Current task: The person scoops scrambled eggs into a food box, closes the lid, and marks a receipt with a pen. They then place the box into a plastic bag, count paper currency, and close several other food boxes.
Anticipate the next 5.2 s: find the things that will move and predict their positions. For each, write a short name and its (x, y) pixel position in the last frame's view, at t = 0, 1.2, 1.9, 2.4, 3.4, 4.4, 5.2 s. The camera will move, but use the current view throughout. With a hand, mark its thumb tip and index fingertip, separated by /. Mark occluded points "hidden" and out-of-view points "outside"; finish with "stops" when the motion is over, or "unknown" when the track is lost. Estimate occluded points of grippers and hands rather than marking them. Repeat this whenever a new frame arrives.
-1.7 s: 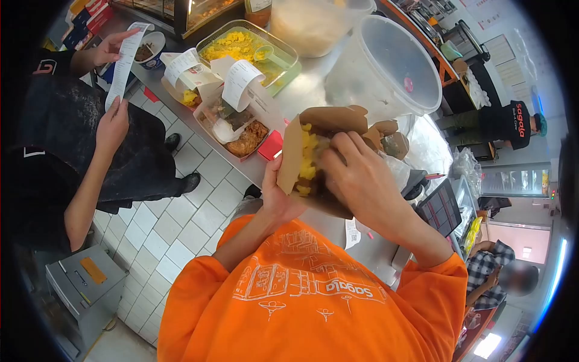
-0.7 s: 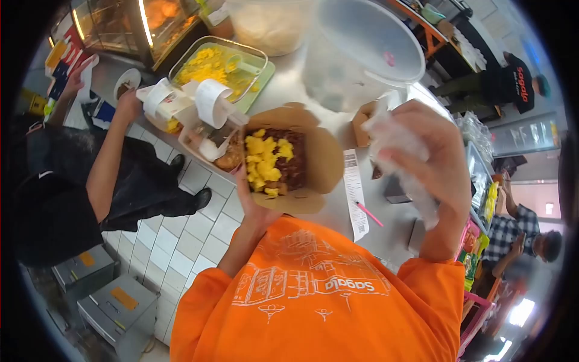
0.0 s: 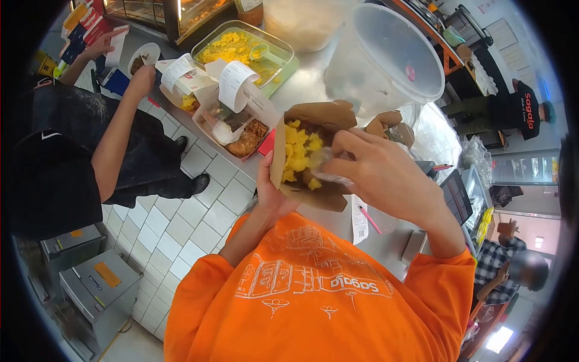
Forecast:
kraft box of red rice and eggs: (312, 154) (330, 155) (314, 155) (282, 144) (308, 88) (318, 91) (318, 91)
thin clear plastic bag: (327, 167) (399, 160) (422, 150) (448, 165) (428, 173) (402, 153) (332, 214)
left hand: (267, 149)/(300, 134) (284, 150)/(318, 138) (270, 150)/(300, 133) (253, 139)/(283, 127) (293, 72)/(310, 78) (317, 90)/(302, 82) (316, 219)/(313, 206)
right hand: (349, 180)/(333, 170) (393, 162)/(390, 142) (418, 132)/(423, 124) (456, 150)/(456, 139) (440, 171)/(444, 157) (422, 161)/(430, 141) (332, 230)/(338, 219)

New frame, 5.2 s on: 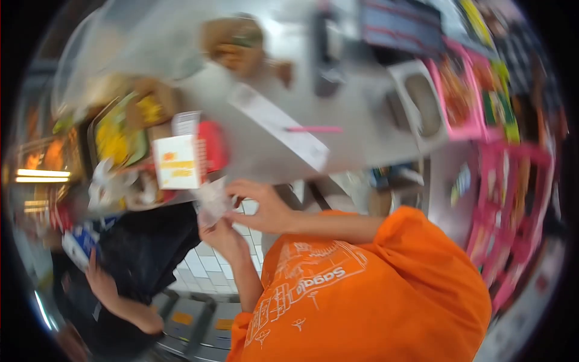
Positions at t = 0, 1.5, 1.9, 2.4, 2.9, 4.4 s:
kraft box of chicken and rice: (233, 43) (233, 43) (233, 43) (233, 43) (239, 44) (144, 194)
thin clear plastic bag: (213, 201) (356, 168) (346, 175) hidden hidden hidden
left hand: (223, 207)/(211, 198) (363, 172)/(368, 168) (330, 215)/(329, 215) (253, 222)/(241, 209) (197, 178)/(186, 166) (124, 189)/(142, 156)
right hand: (232, 211)/(226, 197) (355, 182)/(359, 176) (367, 204)/(368, 202) (307, 200)/(310, 189) (248, 54)/(252, 58) (99, 179)/(89, 180)

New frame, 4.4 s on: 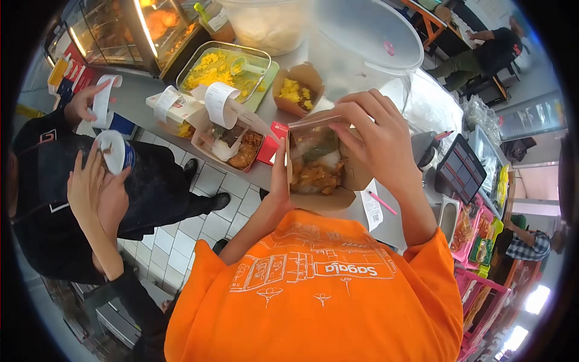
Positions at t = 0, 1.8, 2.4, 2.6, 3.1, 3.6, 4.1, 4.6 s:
kraft box of chicken and rice: (323, 163) (190, 187) (177, 176) (181, 180) (178, 176) (189, 174) (178, 132) (180, 128)
pale green scoop: (242, 66) (226, 78) (253, 63) (239, 73) (229, 78) (238, 76) (193, 53) (161, 91)
left hand: (282, 136)/(325, 134) (137, 176)/(141, 166) (181, 183)/(202, 163) (215, 216)/(236, 193) (162, 175)/(184, 154) (173, 173)/(188, 157) (153, 147)/(165, 126) (150, 145)/(165, 120)
right hand: (341, 124)/(348, 118) (239, 77)/(234, 76) (258, 63)/(257, 60) (241, 76)/(242, 74) (230, 77)/(231, 78) (235, 71)/(234, 73) (194, 45)/(197, 49) (177, 107)/(157, 93)

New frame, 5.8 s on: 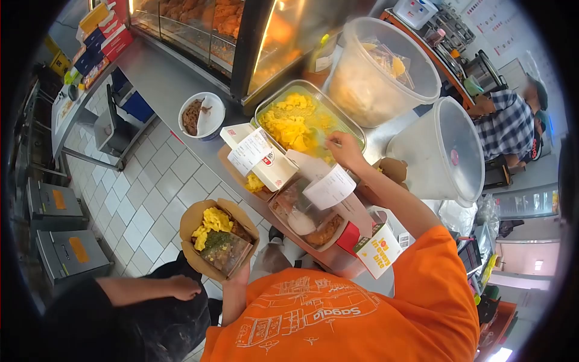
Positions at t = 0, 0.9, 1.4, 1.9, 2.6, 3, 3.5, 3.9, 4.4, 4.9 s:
kraft box of chicken and rice: (219, 239) (226, 234) (223, 234) (219, 231) (268, 202) (277, 208) (245, 233) (373, 298) (392, 295) (368, 300)
pale green scoop: (318, 140) (304, 136) (312, 122) (312, 143) (305, 151) (294, 164) (336, 123) (333, 132) stops
piece of fried chicken: hidden hidden hidden hidden hidden hidden hidden (427, 246) (433, 288) (370, 298)
left hand: (212, 248)/(223, 231) (210, 246)/(228, 227) (208, 247)/(227, 227) (207, 245)/(224, 225) (228, 214)/(249, 190) (237, 215)/(262, 192) (249, 223)/(278, 206) (366, 267)/(385, 272) (386, 286)/(397, 283) (365, 285)/(371, 281)
right hand: (327, 143)/(327, 144) (321, 142)/(320, 143) (332, 133)/(330, 130) (331, 148)/(330, 147) (354, 184)/(349, 167) (331, 209)/(327, 191) (387, 147)/(387, 139) (430, 253)/(432, 251) (439, 294)/(441, 292) (406, 291)/(410, 284)

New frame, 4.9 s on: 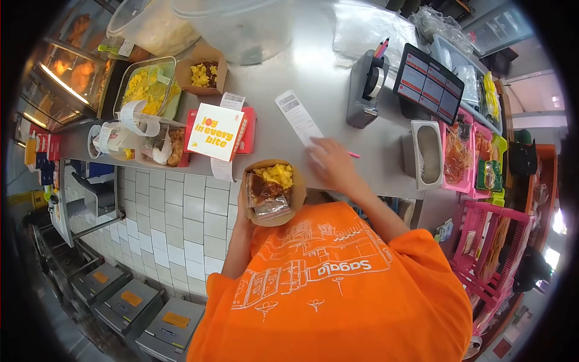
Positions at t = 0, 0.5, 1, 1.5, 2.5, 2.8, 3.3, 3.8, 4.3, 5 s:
kraft box of chicken and rice: (273, 192) (302, 138) (301, 137) (298, 131) (313, 163) (315, 163) (313, 164) (310, 159) (310, 135) (310, 135)
piece of fried chicken: (266, 187) (297, 130) hidden hidden hidden hidden hidden hidden hidden hidden
long paper receipt: (300, 122) (339, 136) (344, 126) stops
left hand: (245, 175)/(266, 168) (262, 146)/(269, 143) (298, 164)/(293, 143) (292, 145)/(287, 131) (306, 172)/(304, 144) (303, 168)/(306, 143) (304, 171)/(309, 146) (299, 170)/(295, 144) (301, 160)/(287, 135) (345, 190)/(348, 171)
right hand: (319, 159)/(316, 146) (353, 160)/(352, 151) (324, 151)/(321, 134) (313, 137)/(320, 120) (317, 168)/(322, 161) (318, 169)/(322, 164) (317, 167)/(320, 165) (321, 160)/(324, 155) (366, 157)/(369, 149) (358, 162)/(360, 158)

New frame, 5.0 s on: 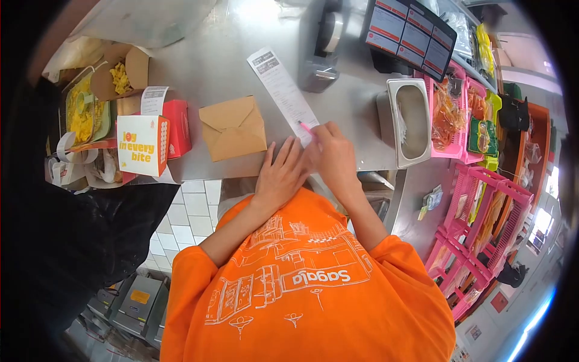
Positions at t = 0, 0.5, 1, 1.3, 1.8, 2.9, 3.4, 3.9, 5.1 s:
long paper receipt: (283, 97) (291, 103) (300, 104) (300, 104) (300, 104) (293, 93) (311, 99) (310, 105) (289, 105)
pink pen: (309, 132) (313, 130) (360, 154) (360, 154) (360, 154) (308, 118) (318, 120) (294, 134) hidden
left hand: (306, 174)/(306, 150) (305, 175)/(305, 154) (261, 114)/(244, 84) (266, 115)/(247, 84) (263, 114)/(248, 85) (247, 103)/(234, 85) (236, 102)/(227, 80) (294, 153)/(293, 142) (298, 137)/(299, 122)
right hand: (315, 142)/(318, 136) (322, 132)/(324, 117) (434, 72)/(435, 53) (433, 69)/(437, 52) (425, 72)/(425, 57) (306, 137)/(313, 131) (319, 145)/(323, 145) (335, 143)/(339, 130) (323, 129)/(315, 117)

